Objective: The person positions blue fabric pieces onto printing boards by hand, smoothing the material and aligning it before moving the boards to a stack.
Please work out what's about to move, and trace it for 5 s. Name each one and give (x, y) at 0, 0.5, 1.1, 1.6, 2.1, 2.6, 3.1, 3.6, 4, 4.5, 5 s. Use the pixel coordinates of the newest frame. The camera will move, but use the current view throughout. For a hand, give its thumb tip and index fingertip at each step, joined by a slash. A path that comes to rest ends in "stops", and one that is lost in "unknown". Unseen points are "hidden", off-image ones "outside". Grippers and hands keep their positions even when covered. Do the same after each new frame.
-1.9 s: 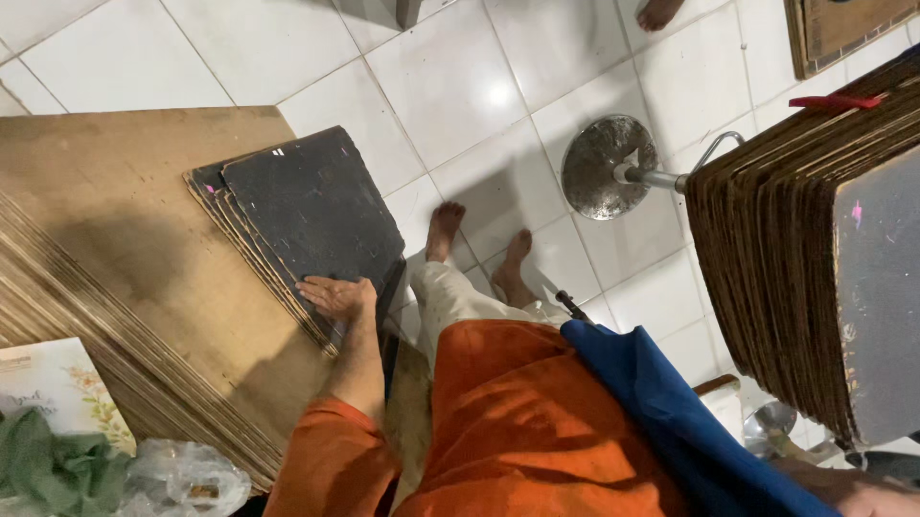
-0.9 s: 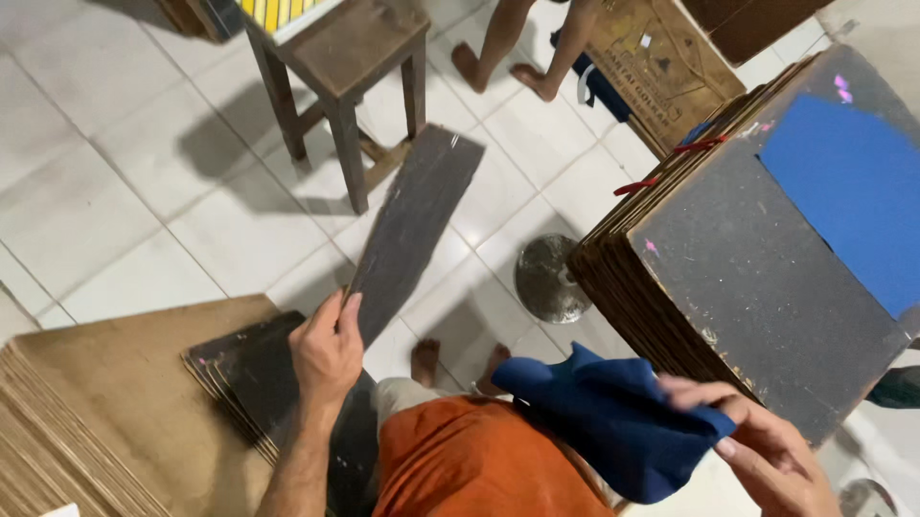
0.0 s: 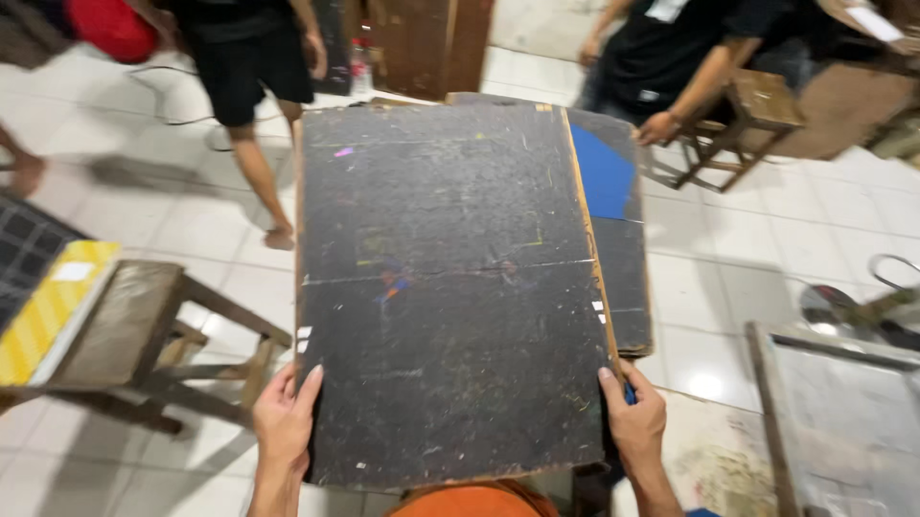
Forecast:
black printing board: (448, 280) (483, 266) (465, 261) (462, 246) stops
blue fabric piece: (628, 393) (644, 375) (641, 375) (631, 398) (410, 377) (437, 317) (605, 283) (483, 202) (465, 300) (468, 233) (436, 110)
left hand: (316, 373)/(310, 357) (365, 340)/(338, 317) (341, 358)/(311, 333) (460, 436)/(456, 377) (322, 356)/(344, 353) (371, 303)/(351, 299) (395, 354)/(398, 337) (320, 283)/(333, 273) (342, 351)/(347, 376) (343, 235)/(334, 225) (330, 132)/(323, 123)
right hand: (605, 372)/(608, 364) (623, 355)/(632, 338) (615, 358)/(631, 338) (617, 351)/(634, 300) (465, 307)/(466, 291) (525, 254)/(512, 255) (759, 230)/(745, 210) (636, 260)/(631, 238) (576, 343)/(571, 337) (593, 195)/(587, 203) (569, 138)/(578, 134)

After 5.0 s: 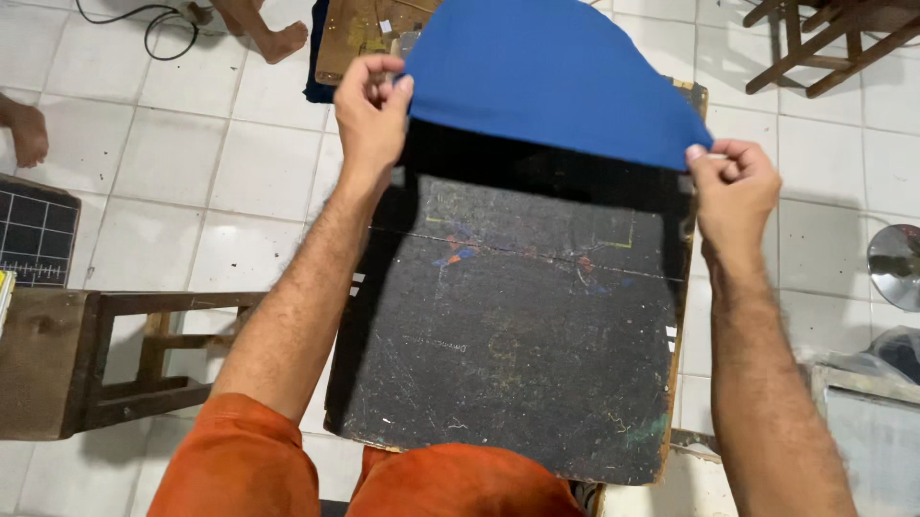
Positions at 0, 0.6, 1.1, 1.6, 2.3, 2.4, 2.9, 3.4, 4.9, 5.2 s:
blue fabric piece: (539, 79) (533, 149) (527, 163) (529, 167) (529, 168) (528, 168) (536, 175) (532, 178) (529, 176) (533, 165)
left hand: (407, 80)/(401, 68) (413, 179)/(403, 161) (405, 199)/(391, 176) (406, 202)/(393, 180) (406, 200)/(393, 179) (422, 203)/(411, 174) (422, 160)/(410, 136) (410, 121)/(399, 117) (444, 135)/(417, 98) (510, 210)/(489, 145)
right hand: (693, 151)/(707, 149) (648, 235)/(656, 233) (647, 248)/(650, 249) (646, 256)/(649, 257) (645, 263)/(662, 258) (645, 260)/(664, 245) (665, 170)/(688, 165) (659, 160)/(678, 166) (617, 159)/(638, 142) (504, 234)/(518, 186)

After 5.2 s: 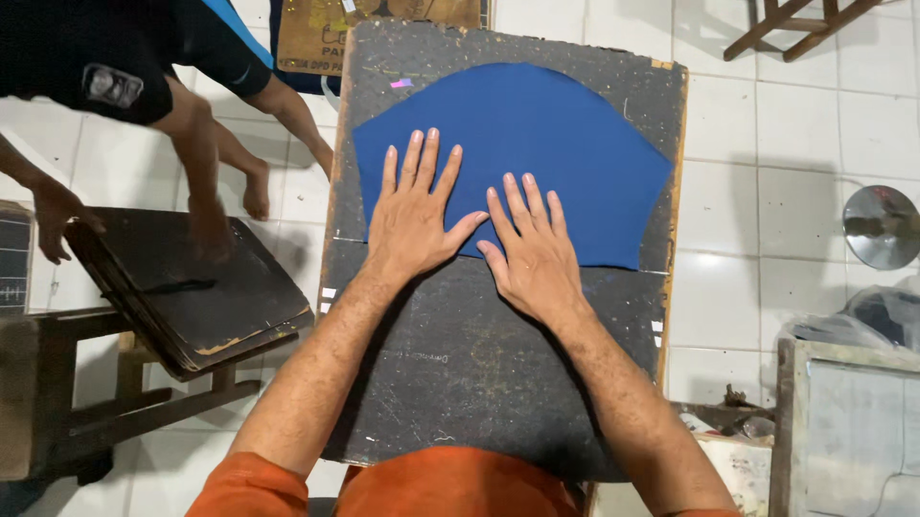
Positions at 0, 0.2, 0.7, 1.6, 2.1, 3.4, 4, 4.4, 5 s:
blue fabric piece: (510, 158) (504, 163) (493, 161) (492, 167) (508, 161) (508, 161) (508, 161) (508, 161) hidden
left hand: (487, 218)/(460, 150) (492, 229)/(458, 150) (600, 257)/(618, 214) (634, 255)/(656, 229) (414, 188)/(390, 146) (514, 442)/(500, 366) outside/(545, 516) outside outside
right hand: (482, 244)/(494, 193) (530, 274)/(562, 223) (672, 220)/(680, 212) (655, 231)/(689, 206) (657, 283)/(683, 258) (560, 471)/(597, 435) outside outside outside

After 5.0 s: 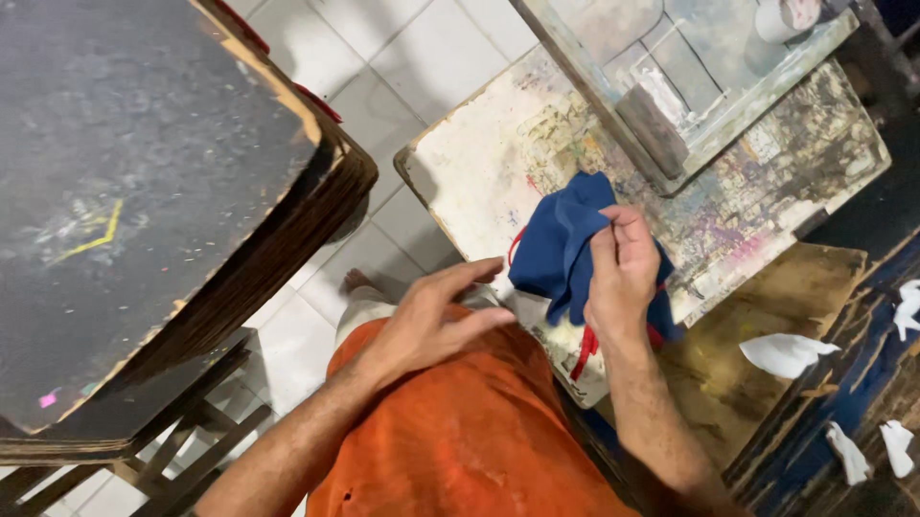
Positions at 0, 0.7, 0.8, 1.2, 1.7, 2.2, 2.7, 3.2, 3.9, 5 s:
blue fabric piece: (575, 244) outside outside outside outside outside outside outside outside outside
left hand: (509, 319)/(503, 259) outside outside outside outside outside outside outside outside outside
right hand: (602, 224)/(600, 216) (275, 310)/(258, 302) (281, 336)/(270, 295) outside (118, 24)/(100, 28) outside outside outside outside outside

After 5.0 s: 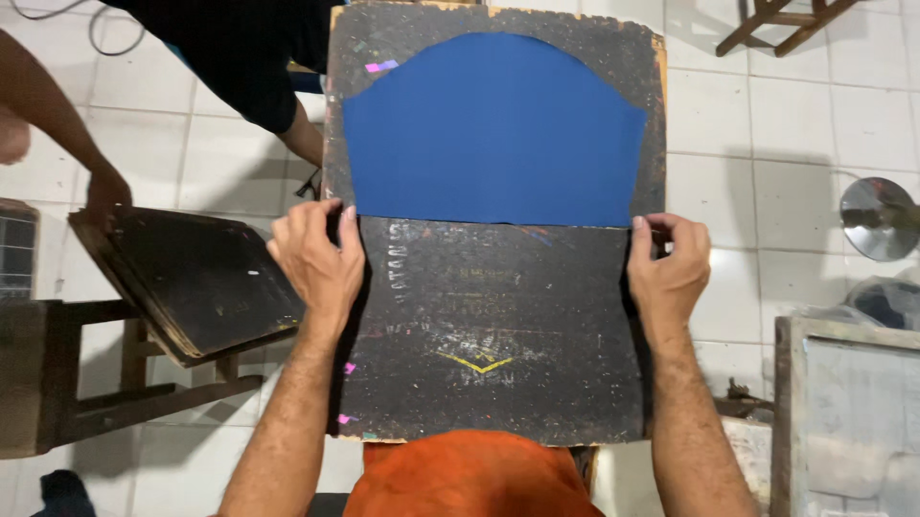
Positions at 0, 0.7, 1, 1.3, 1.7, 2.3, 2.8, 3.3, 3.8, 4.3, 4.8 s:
left hand: (353, 211)/(340, 205) (358, 135)/(337, 125) (364, 113)/(348, 116) (360, 112)/(349, 106) (355, 114)/(350, 96) (488, 162)/(466, 114) (506, 186)/(477, 127) (594, 290)/(606, 238) (587, 443)/(600, 372) outside outside
right hand: (638, 221)/(650, 222) (635, 139)/(665, 118) (637, 118)/(652, 120) (645, 120)/(660, 108) (654, 123)/(683, 107) (498, 169)/(516, 120) (568, 246)/(612, 205) (625, 338)/(654, 308) (680, 470)/(700, 456) outside outside

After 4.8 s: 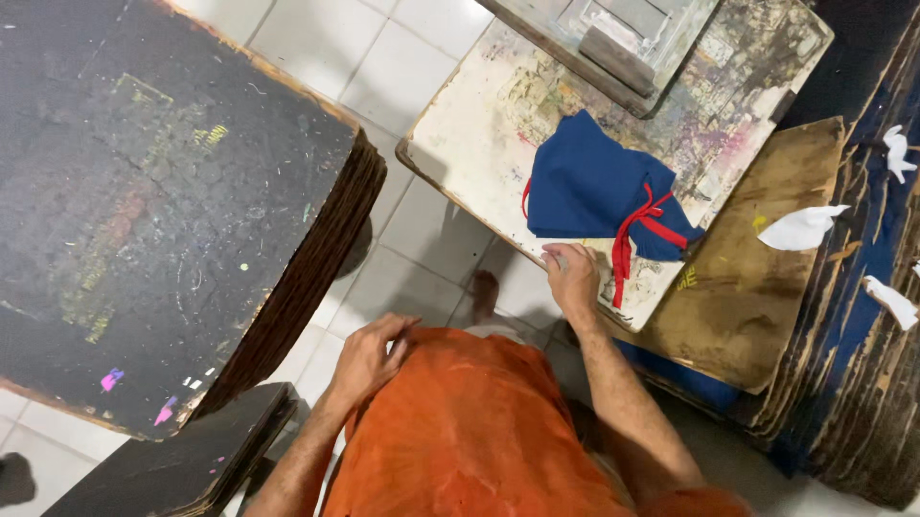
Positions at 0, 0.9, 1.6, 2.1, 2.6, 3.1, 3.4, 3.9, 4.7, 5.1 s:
blue fabric piece: (592, 180) (614, 155) (571, 180) (347, 325) (183, 359) outside outside outside outside (25, 164)
left hand: (409, 337)/(418, 325) (510, 260)/(515, 247) (382, 330)/(389, 316) (336, 329)/(336, 288) (285, 346)/(255, 309) (29, 343)/(73, 347) outside (8, 356)/(17, 331) outside outside
right hand: (545, 255)/(546, 249) (548, 221)/(554, 220) (592, 165)/(595, 161) (388, 259)/(388, 245) (302, 301)/(304, 296) (258, 210)/(240, 201) outside (204, 93)/(191, 112) (152, 56)/(148, 61) (183, 141)/(191, 149)

